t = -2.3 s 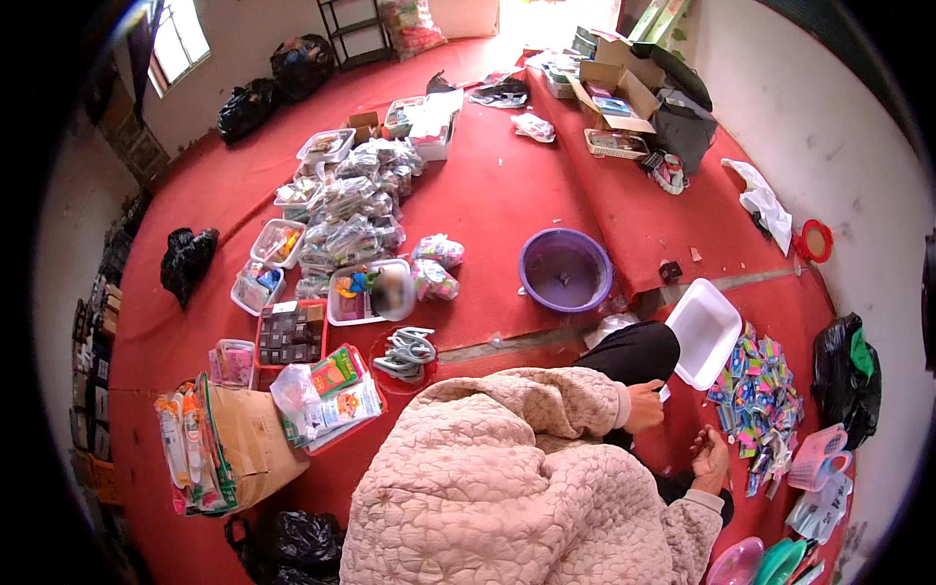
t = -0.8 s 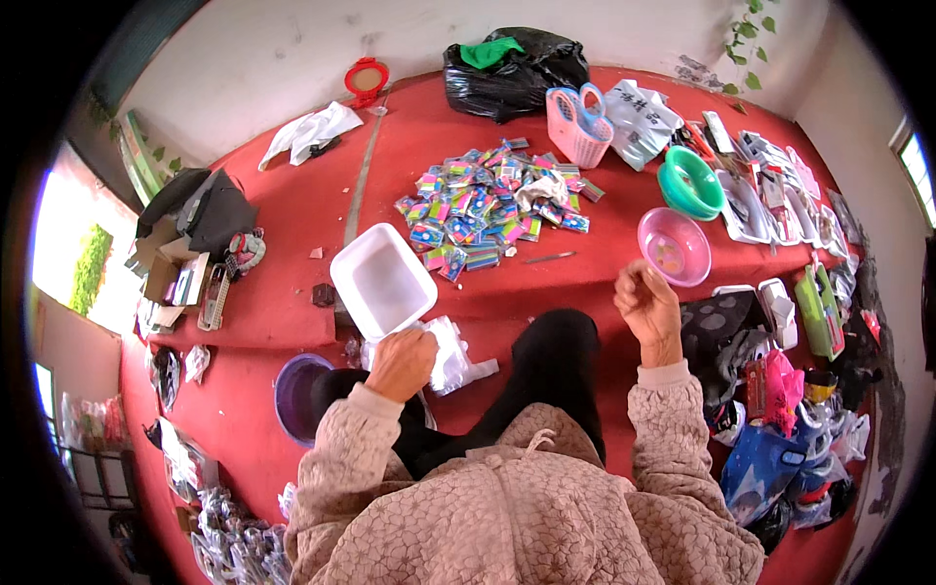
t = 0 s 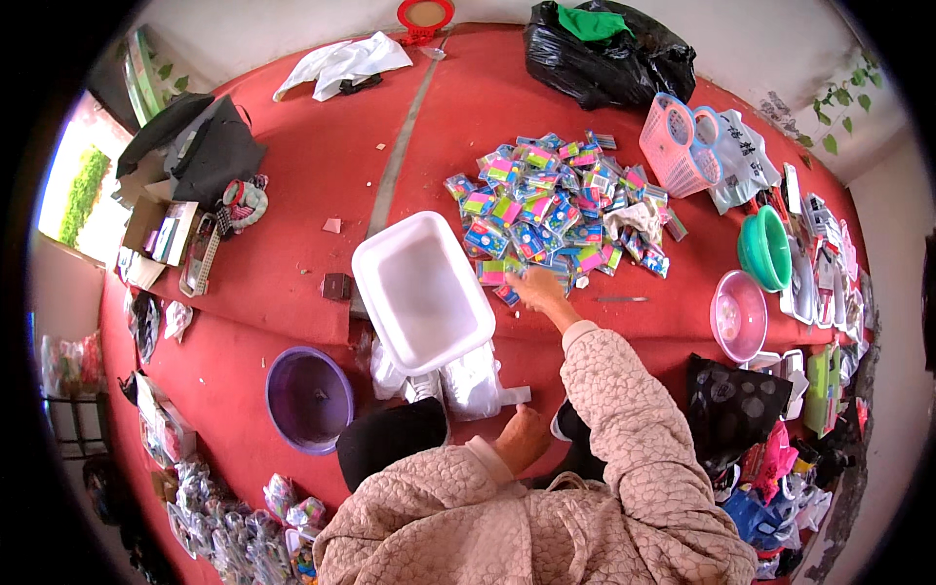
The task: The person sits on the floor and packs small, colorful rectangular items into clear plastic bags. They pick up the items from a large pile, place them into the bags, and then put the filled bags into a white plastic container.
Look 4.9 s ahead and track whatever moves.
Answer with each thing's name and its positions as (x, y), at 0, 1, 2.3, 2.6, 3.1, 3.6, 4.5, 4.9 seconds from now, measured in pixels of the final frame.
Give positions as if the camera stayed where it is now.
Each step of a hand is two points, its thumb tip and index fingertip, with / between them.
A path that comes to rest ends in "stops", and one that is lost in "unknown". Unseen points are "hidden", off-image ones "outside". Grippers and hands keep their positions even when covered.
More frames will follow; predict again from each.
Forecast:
clear plastic bag with handles: (471, 380) (471, 391) (564, 289) (563, 280) (581, 278) (591, 284) (582, 265) (501, 310)
crumpled clear plastic bag: hidden hidden (540, 367) (548, 383) stops
left hand: (539, 442)/(530, 436) (525, 458)/(519, 442) (492, 362)/(481, 353) (506, 376)/(499, 333) (502, 325)/(527, 271) (504, 307)/(504, 296) (466, 273)/(460, 282) (399, 260)/(397, 272)
right hand: (508, 274)/(525, 282) (477, 387)/(468, 374) (589, 280)/(578, 272) (606, 264)/(587, 255) (626, 253)/(607, 235) (662, 260)/(634, 232) (618, 271)/(597, 268) (594, 267)/(588, 266)

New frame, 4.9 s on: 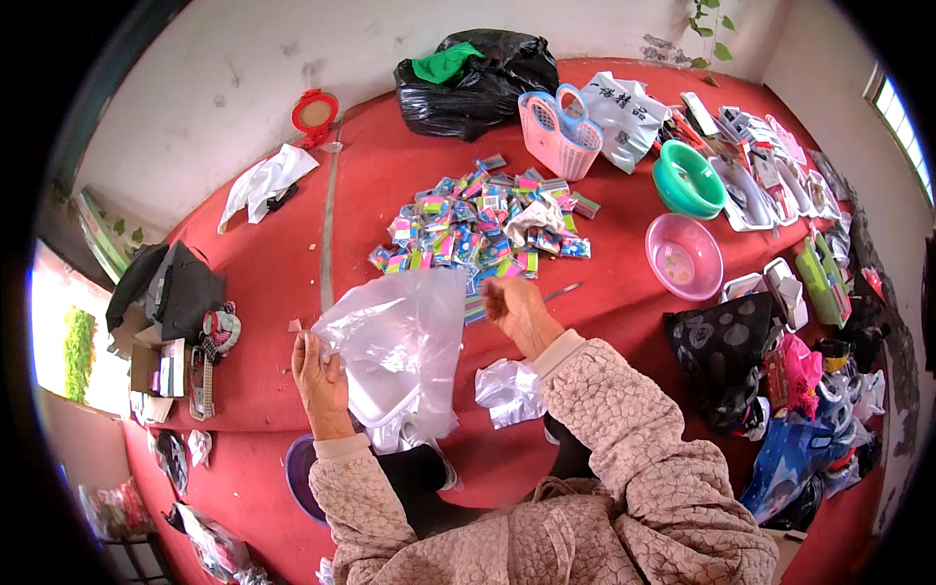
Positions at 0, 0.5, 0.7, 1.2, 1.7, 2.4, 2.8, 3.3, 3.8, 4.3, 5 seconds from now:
clear plastic bag with handles: (398, 344) (405, 384) (401, 352) (415, 338) (450, 337) (444, 342) (414, 339) (406, 327) (427, 342) (418, 344) (438, 332)
left hand: (314, 333)/(317, 342) (368, 320)/(371, 318) (362, 320)/(363, 320) (375, 321)/(380, 320) (324, 324)/(323, 304) (429, 334)/(421, 344) (400, 332)/(397, 341) (378, 325)/(384, 330) (413, 334)/(416, 328) (406, 335)/(410, 336) (432, 336)/(431, 333)
right hand: (484, 278)/(480, 280) (419, 357)/(411, 353) (438, 318)/(431, 323) (422, 344)/(423, 338) (450, 284)/(442, 292) (445, 293)/(445, 310) (490, 321)/(474, 324) (460, 370)/(464, 379) (446, 306)/(449, 313) (472, 251)/(437, 291) (446, 320)/(445, 317)

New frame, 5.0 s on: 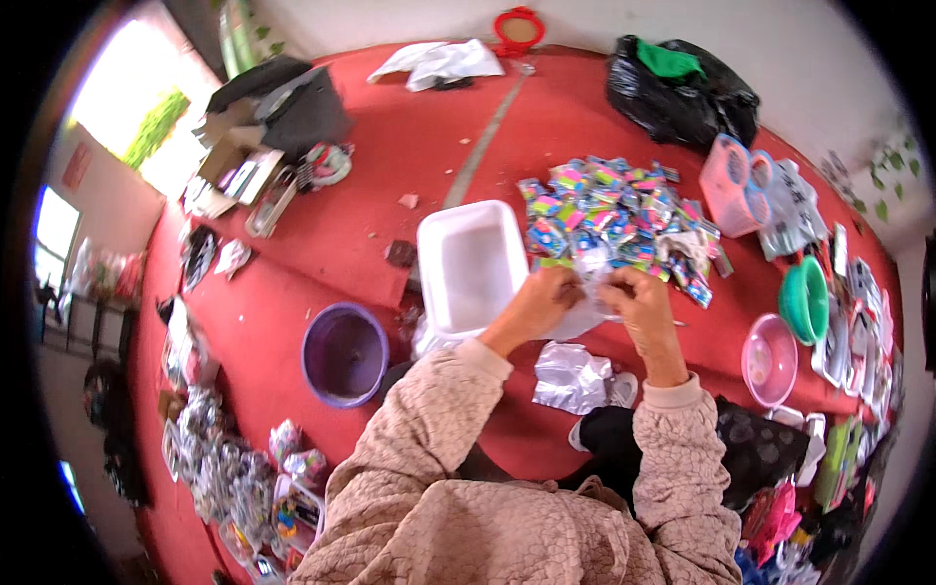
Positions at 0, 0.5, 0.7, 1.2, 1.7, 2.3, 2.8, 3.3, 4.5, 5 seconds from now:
clear plastic bag with handles: (584, 292) (607, 289) (594, 300) (575, 316) (587, 322) (586, 285) (560, 271) (555, 321) (545, 303) (487, 268)
left hand: (574, 292)/(572, 288) (592, 300)/(583, 292) (560, 269)/(550, 250) (537, 252)/(584, 256) (523, 259)/(555, 245) (554, 265)/(577, 261) (521, 244)/(532, 236) (567, 279)/(574, 270) (481, 276)/(482, 257) (437, 220)/(423, 215)
right hand: (603, 287)/(599, 284) (617, 270)/(621, 278) (625, 267)/(628, 273) (596, 264)/(577, 262) (524, 316)/(537, 263) (621, 263)/(622, 242) (644, 253)/(660, 233) (577, 286)/(589, 257) (630, 281)/(632, 271) (565, 276)/(569, 276)

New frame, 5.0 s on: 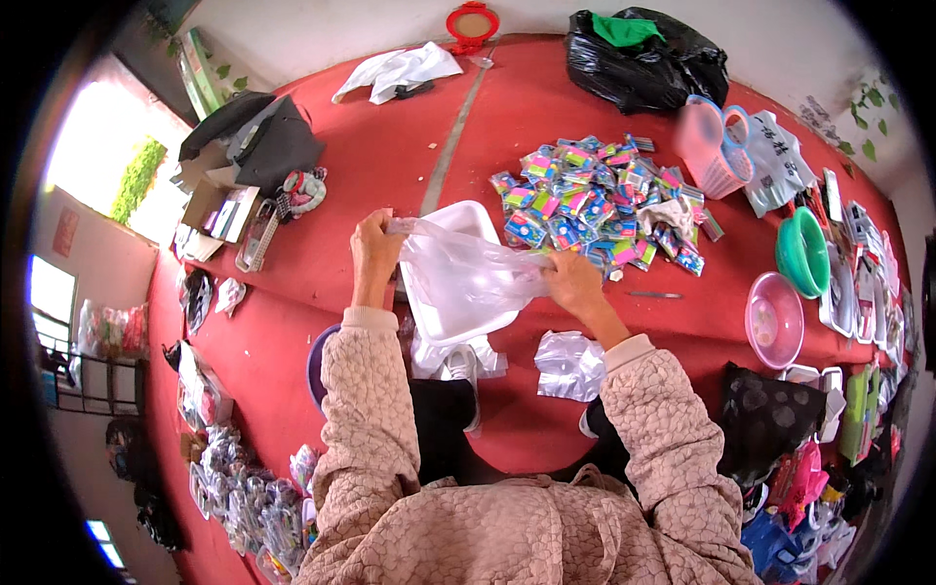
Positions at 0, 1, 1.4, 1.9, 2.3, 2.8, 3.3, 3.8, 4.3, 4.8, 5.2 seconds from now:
small stack of blue colorful packets: hidden hidden hidden hidden hidden hidden hidden (513, 237) (529, 244) (509, 268) (521, 287)
left hand: (407, 231)/(393, 228) (438, 230)/(436, 216) (441, 226)/(438, 210) (451, 283)/(445, 262) (512, 362)/(514, 346) (511, 360)/(513, 346) (516, 357)/(517, 347) (521, 350)/(525, 342) (503, 245)/(519, 248) (507, 258)/(514, 259) (524, 275)/(532, 281)
right hand: (543, 267)/(548, 266) (477, 307)/(481, 342) (471, 317)/(486, 344) (491, 341)/(510, 338) (554, 249)/(554, 248) (526, 254)/(528, 249) (519, 235)/(520, 230) (515, 245)/(516, 237) (534, 227)/(540, 239) (559, 227)/(568, 236) (586, 216)/(603, 228)

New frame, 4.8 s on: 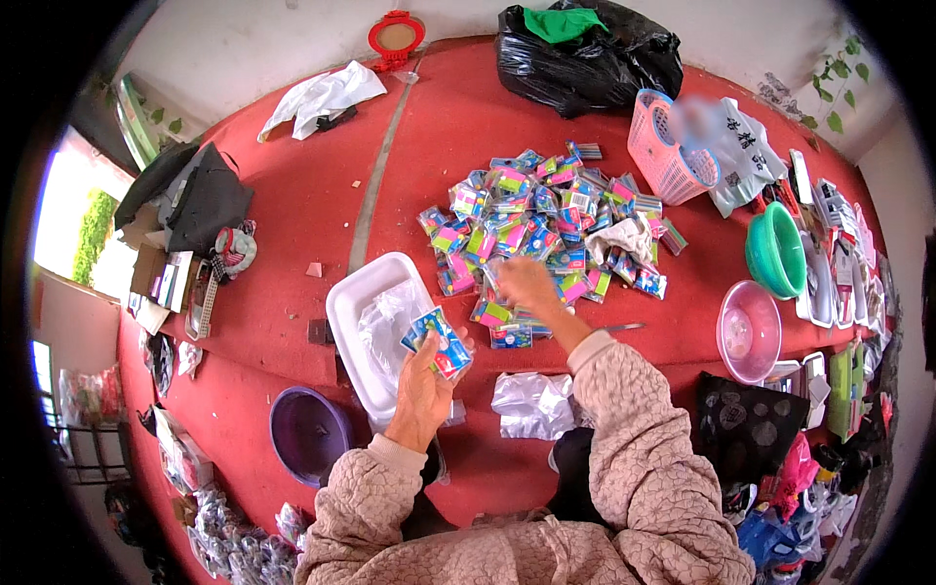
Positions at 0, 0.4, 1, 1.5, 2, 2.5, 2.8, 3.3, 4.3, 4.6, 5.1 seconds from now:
small stack of blue colorful packets: (437, 341) (453, 361) (460, 358) (457, 360) (463, 361) (460, 362) (460, 362) (459, 363) (462, 364) (459, 342) (478, 352)
handful of colorful packets: hidden hidden (532, 254) (530, 277) (586, 308) (561, 304) (558, 305) (556, 302) (552, 296) (552, 265) (529, 331)
left hand: (433, 332)/(443, 327) (455, 349)/(466, 349) (465, 349)/(471, 342) (463, 349)/(470, 344) (467, 350)/(473, 345) (465, 351)/(471, 346) (462, 352)/(471, 345) (463, 352)/(469, 345) (464, 352)/(472, 346) (456, 330)/(466, 321) (472, 339)/(490, 332)
right hand: (496, 270)/(508, 276) (530, 245)/(550, 254) (535, 251)/(543, 247) (534, 269)/(544, 260) (584, 309)/(589, 288) (570, 304)/(565, 293) (566, 313)/(565, 296) (530, 300)/(521, 292) (567, 311)/(563, 292) (543, 263)/(536, 234) (504, 340)/(517, 286)

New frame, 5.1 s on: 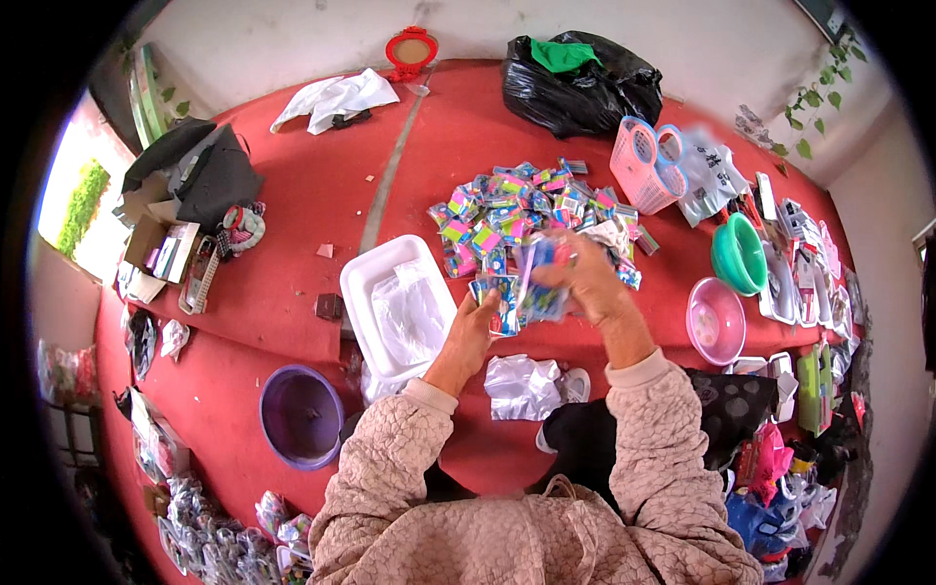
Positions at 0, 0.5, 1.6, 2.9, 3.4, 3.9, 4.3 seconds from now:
small stack of blue colorful packets: (496, 304) (503, 312) (471, 312) (463, 291) (459, 297) stops
handful of colorful packets: (544, 276) (506, 289) (498, 305) (488, 290) (480, 295) (475, 304) (478, 297)
left hand: (493, 290)/(505, 289) (492, 295)/(515, 295) (447, 288)/(489, 277) (471, 284)/(484, 273) (460, 286)/(473, 270) (452, 291)/(462, 276) (413, 277)/(444, 267)
right hand: (528, 279)/(533, 245) (495, 292)/(505, 242) (516, 345)/(524, 228) (478, 303)/(492, 260) (463, 317)/(485, 261) (462, 330)/(466, 287) (471, 310)/(487, 277)

